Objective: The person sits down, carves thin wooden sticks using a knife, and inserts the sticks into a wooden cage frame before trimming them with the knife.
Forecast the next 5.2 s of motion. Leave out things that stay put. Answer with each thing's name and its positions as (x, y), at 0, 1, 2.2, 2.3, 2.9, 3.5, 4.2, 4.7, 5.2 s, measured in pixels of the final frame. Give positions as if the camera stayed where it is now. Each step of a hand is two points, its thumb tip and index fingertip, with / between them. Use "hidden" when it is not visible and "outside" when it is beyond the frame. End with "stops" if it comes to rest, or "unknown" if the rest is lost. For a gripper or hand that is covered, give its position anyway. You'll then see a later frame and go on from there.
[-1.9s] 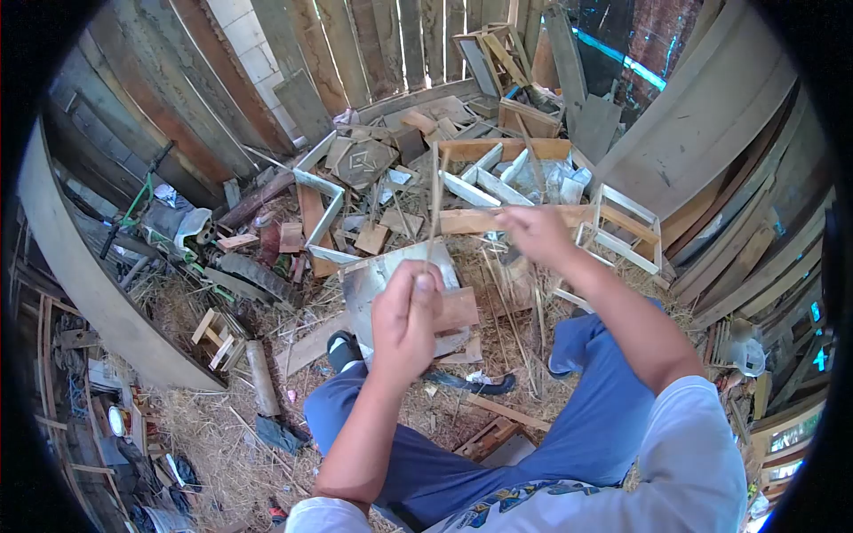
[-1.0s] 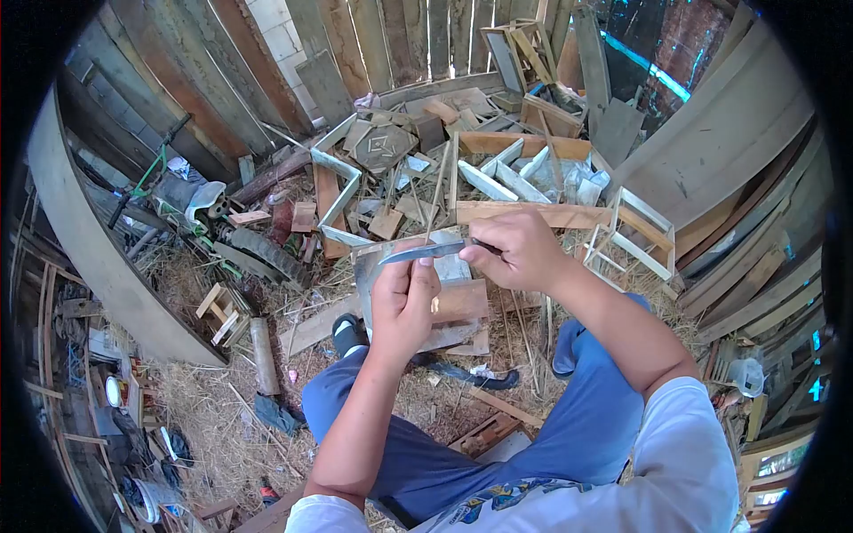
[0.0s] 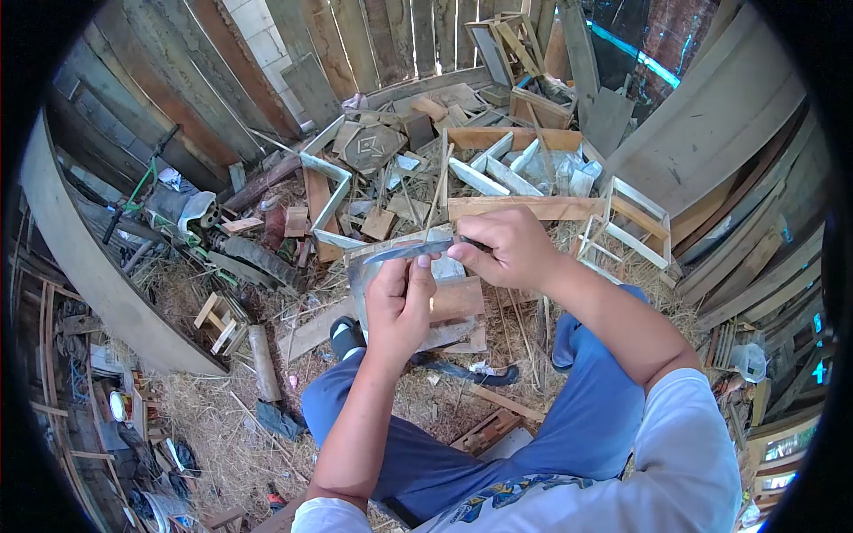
knife with dark handle: (441, 245) (442, 246) (485, 233) (484, 230) (467, 237) (467, 237) (474, 240) (550, 173) (487, 190)
thin wooden stick: (425, 240) (437, 241) (406, 226) (417, 232) (454, 238) (459, 239) (463, 236) (344, 237) (392, 222)
left hand: (423, 257)/(432, 256) (433, 258)/(439, 264) (406, 233)/(418, 232) (421, 233)/(429, 233) (455, 246)/(459, 255) (459, 249)/(457, 262) (463, 252)/(465, 262) (360, 237)/(376, 237) (401, 218)/(399, 211)
right hand: (449, 254)/(474, 249) (451, 258)/(480, 252) (495, 238)/(518, 243) (489, 241)/(516, 244) (477, 249)/(512, 246) (477, 249)/(509, 246) (481, 246)/(507, 245) (539, 186)/(538, 193) (497, 198)/(500, 193)

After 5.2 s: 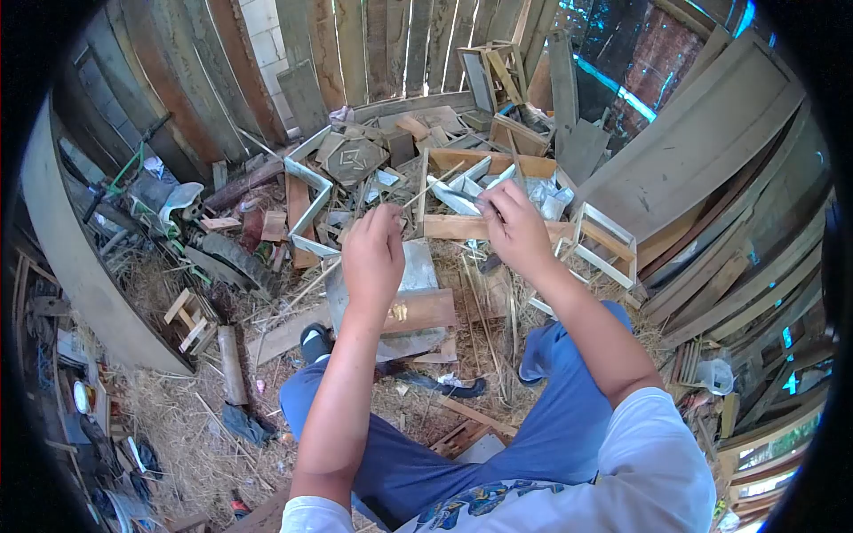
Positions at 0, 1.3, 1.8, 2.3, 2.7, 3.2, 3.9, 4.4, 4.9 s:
knife with dark handle: (473, 201) (471, 235) (483, 210) (464, 218) (457, 234) (452, 237) (452, 240) (452, 234) (547, 166)
thin wooden stick: (385, 223) (376, 285) (385, 289) (387, 288) (389, 289) (389, 288) (395, 283) (407, 273) (394, 293)
left hand: (395, 220)/(393, 214) (439, 252)/(437, 249) (438, 246)/(437, 245) (431, 237)/(430, 235) (437, 240)/(436, 232) (439, 243)/(434, 250) (441, 244)/(437, 253) (435, 238)/(433, 245) (396, 261)/(402, 278)
right hand: (482, 208)/(484, 205) (468, 244)/(480, 236) (474, 222)/(484, 227) (468, 228)/(474, 224) (462, 241)/(472, 235) (458, 244)/(471, 235) (458, 246)/(471, 239) (457, 237)/(471, 232) (544, 176)/(540, 189)

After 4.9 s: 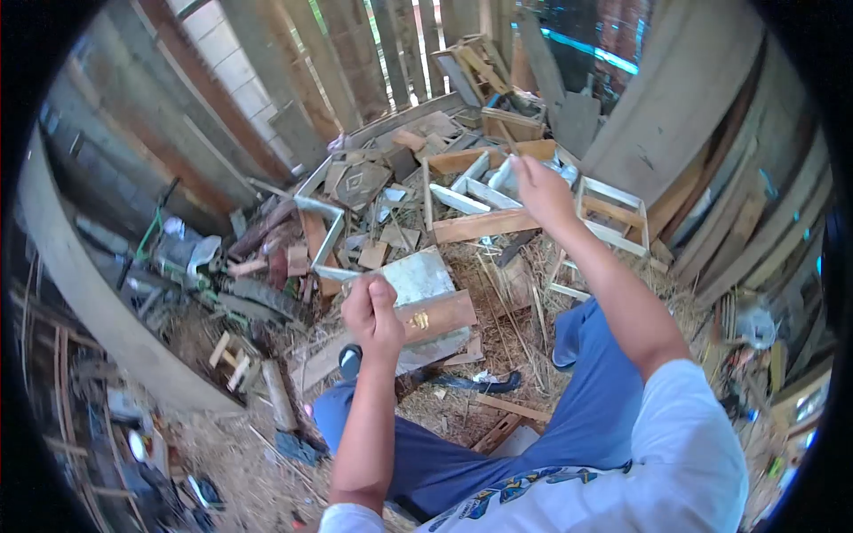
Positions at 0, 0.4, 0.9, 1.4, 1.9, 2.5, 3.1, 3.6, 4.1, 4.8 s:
knife with dark handle: (514, 153) (476, 193) (482, 195) (479, 191) (485, 227) (475, 237) (483, 198) (488, 192) (491, 184) (503, 185)
thin wooden stick: (377, 306) (375, 302) (388, 303) (390, 293) (386, 283) (369, 273) (381, 249) (382, 248) (423, 251) (444, 263)
left hand: (371, 279)/(384, 292) (368, 267)/(379, 290) (347, 262)/(364, 288) (328, 261)/(357, 286) (291, 277)/(303, 283) (274, 284)/(281, 286) (289, 272)/(292, 266) (292, 273)/(296, 274) (382, 255)/(363, 236) (447, 269)/(453, 266)
right hand: (512, 164)/(516, 177) (477, 194)/(486, 208) (482, 190)/(492, 209) (481, 195)/(492, 213) (469, 242)/(487, 240) (468, 261)/(472, 260) (476, 225)/(477, 232) (476, 220)/(475, 222) (479, 211)/(482, 213) (489, 207)/(490, 211)

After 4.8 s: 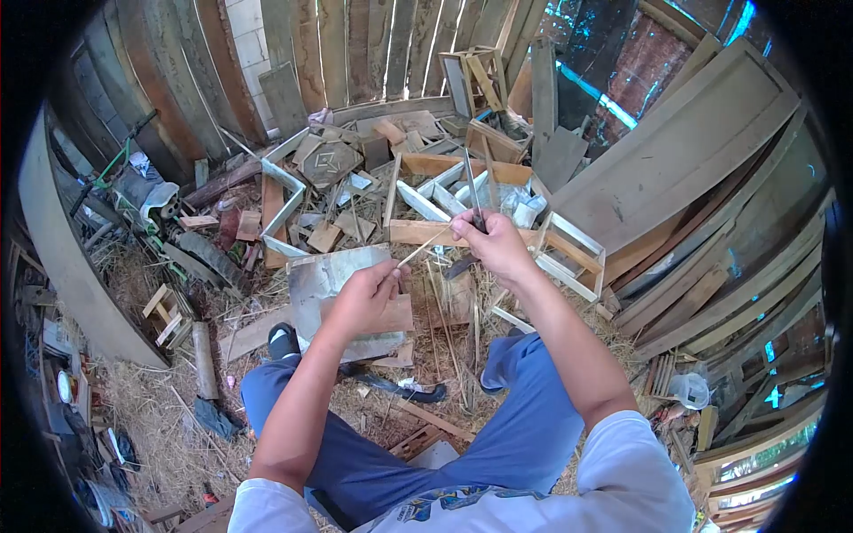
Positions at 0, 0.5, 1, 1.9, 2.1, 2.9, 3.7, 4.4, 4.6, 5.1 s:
knife with dark handle: (475, 204) (508, 201) (556, 259) (534, 194) (465, 186) (334, 234) (336, 237) (435, 231) (447, 230) (441, 242)
thin wooden stick: (396, 268) (405, 270) (413, 262) (300, 245) (253, 244) (193, 273) (227, 291) (350, 279) (360, 273) (363, 266)
wooden cage frame: (556, 270) (556, 270) (555, 281) (502, 246) (443, 283) (358, 308) (359, 300) (369, 296) stops
left hand: (397, 274)/(404, 272) (406, 278)/(411, 273) (414, 269)/(421, 273) (304, 244)/(316, 244) (256, 247)/(268, 242) (195, 278)/(199, 270) (211, 271)/(216, 266) (345, 274)/(346, 270) (357, 267)/(356, 263) (359, 256)/(357, 250)
right hand: (455, 222)/(455, 226) (497, 216)/(500, 218) (550, 282)/(555, 266) (539, 203)/(540, 184) (473, 196)/(473, 179) (342, 236)/(333, 223) (344, 237)/(333, 220) (434, 242)/(438, 234) (446, 241)/(448, 237) (435, 248)/(438, 246)

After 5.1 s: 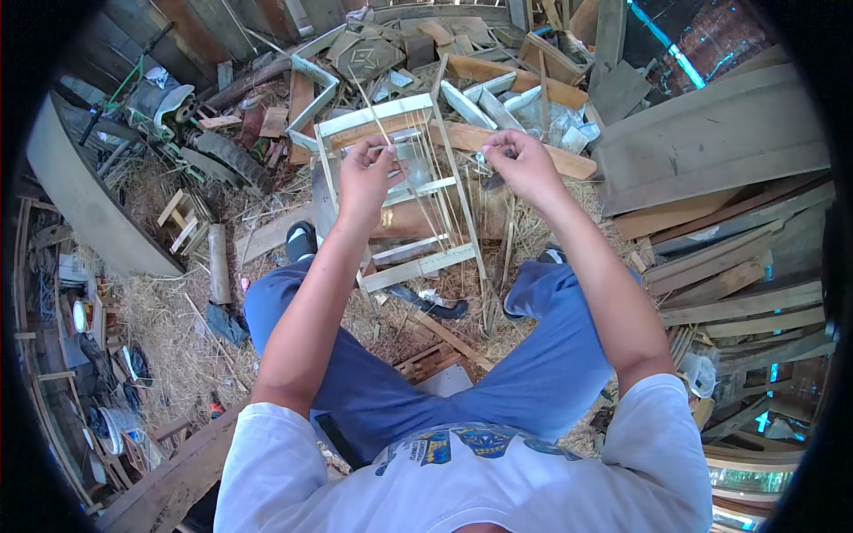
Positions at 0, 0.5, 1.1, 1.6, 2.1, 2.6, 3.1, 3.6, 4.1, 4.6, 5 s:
knife with dark handle: (492, 144) (466, 205) (438, 244) (439, 243) (447, 225) (447, 231) (444, 238) (444, 238) (442, 240) (442, 239) (444, 231)
left hand: (394, 148)/(391, 142) (396, 147)/(393, 144) (407, 150)/(403, 148) stops
right hand: (484, 150)/(487, 148) (459, 215)/(464, 214) (443, 255)/(449, 246) (442, 255)/(448, 244) (448, 240)/(454, 235) (447, 247)/(450, 242) stops

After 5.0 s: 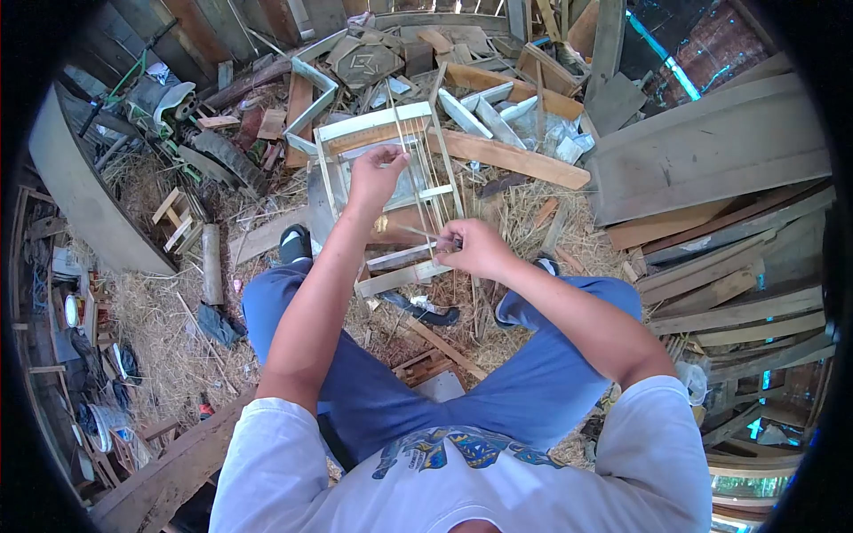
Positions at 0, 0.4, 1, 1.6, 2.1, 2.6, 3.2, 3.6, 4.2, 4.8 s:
knife with dark handle: (439, 237) (462, 168) (431, 116) (437, 115) (438, 113) (441, 108) (443, 108) (447, 116) (441, 112) (467, 115)
thin wooden stick: (409, 169) (412, 169) (408, 163) (408, 164) (411, 164) (410, 161) (397, 156) (393, 153) (391, 149) (386, 182)
left hand: (407, 157)/(404, 154) (409, 155)/(406, 153) (408, 157)/(405, 155) (406, 156)/(404, 156) (408, 154)/(393, 126) (412, 151)/(399, 124) (405, 145)/(403, 124) (397, 137)/(402, 134) (397, 129)/(404, 130) (388, 139)/(388, 136)
right hand: (439, 259)/(445, 247) (456, 172)/(464, 172) (448, 120)/(450, 120) (444, 118)/(449, 116) (443, 118)/(449, 116) (445, 114)/(452, 111) (453, 115)/(457, 107) (452, 129)/(456, 116) (453, 126)/(453, 122) (467, 125)/(470, 132)

